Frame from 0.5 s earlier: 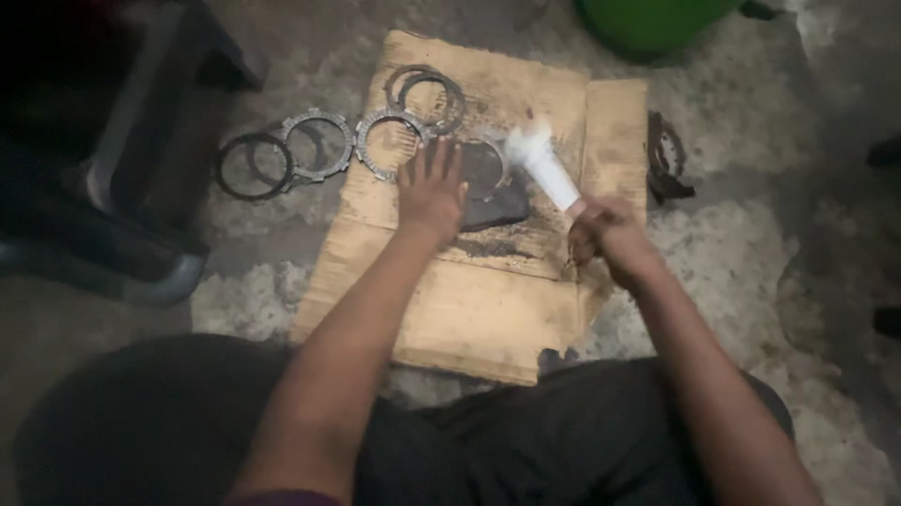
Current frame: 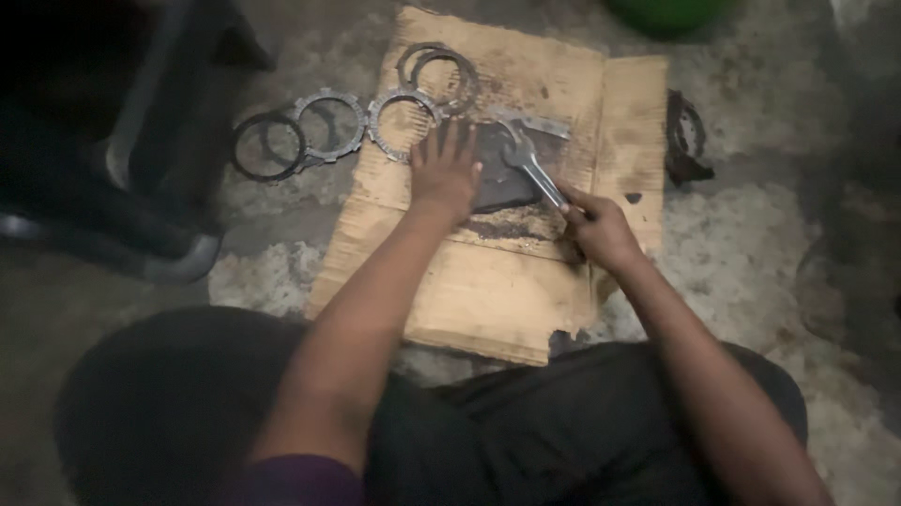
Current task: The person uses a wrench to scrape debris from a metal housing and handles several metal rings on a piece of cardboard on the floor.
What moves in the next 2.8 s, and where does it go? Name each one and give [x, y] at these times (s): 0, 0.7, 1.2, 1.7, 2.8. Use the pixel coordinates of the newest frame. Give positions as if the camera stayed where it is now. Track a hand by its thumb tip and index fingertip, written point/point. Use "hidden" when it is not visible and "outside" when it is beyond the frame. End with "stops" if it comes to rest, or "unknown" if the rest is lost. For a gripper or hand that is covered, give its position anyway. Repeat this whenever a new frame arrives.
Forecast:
silver open-end wrench: [545, 183] [554, 179] [545, 185] [567, 180] [568, 153]
right hand: [570, 201]/[562, 179] [574, 202]/[567, 178] [568, 202]/[555, 181] [573, 203]/[569, 175] [579, 187]/[576, 160]

